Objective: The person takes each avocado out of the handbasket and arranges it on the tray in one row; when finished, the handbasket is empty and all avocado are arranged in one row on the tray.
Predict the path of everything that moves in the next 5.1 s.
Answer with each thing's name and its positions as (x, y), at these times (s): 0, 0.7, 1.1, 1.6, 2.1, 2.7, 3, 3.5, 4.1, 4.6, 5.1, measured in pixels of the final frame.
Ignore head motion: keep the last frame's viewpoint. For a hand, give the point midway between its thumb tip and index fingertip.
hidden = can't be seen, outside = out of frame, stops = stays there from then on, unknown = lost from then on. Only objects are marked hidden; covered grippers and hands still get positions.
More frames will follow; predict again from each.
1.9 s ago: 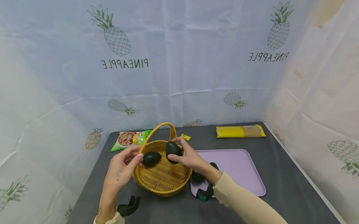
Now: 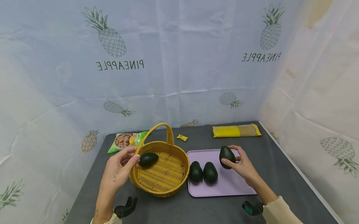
dark green avocado: (227, 157) (229, 171) (228, 173) (225, 173) stops
right hand: (227, 155) (228, 170) (226, 171) (224, 171) (225, 172) (223, 162) (209, 151) (180, 153) (158, 159) (151, 164) (150, 164)

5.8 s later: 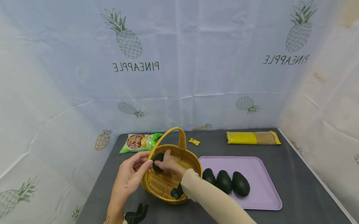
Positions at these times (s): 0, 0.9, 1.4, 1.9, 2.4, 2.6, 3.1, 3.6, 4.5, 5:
dark green avocado: (159, 162) (159, 163) (160, 160) (166, 155) (175, 153) (180, 153) (201, 152) (225, 157) (257, 170) (263, 182)
right hand: (159, 159) (154, 160) (158, 158) (164, 152) (174, 149) (179, 150) (202, 149) (227, 155) (260, 165) (265, 179)

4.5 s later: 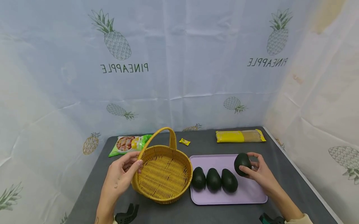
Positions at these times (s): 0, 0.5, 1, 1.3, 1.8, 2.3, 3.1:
dark green avocado: (242, 165) (248, 177) (245, 180) stops
right hand: (246, 162) (251, 174) (247, 177) stops

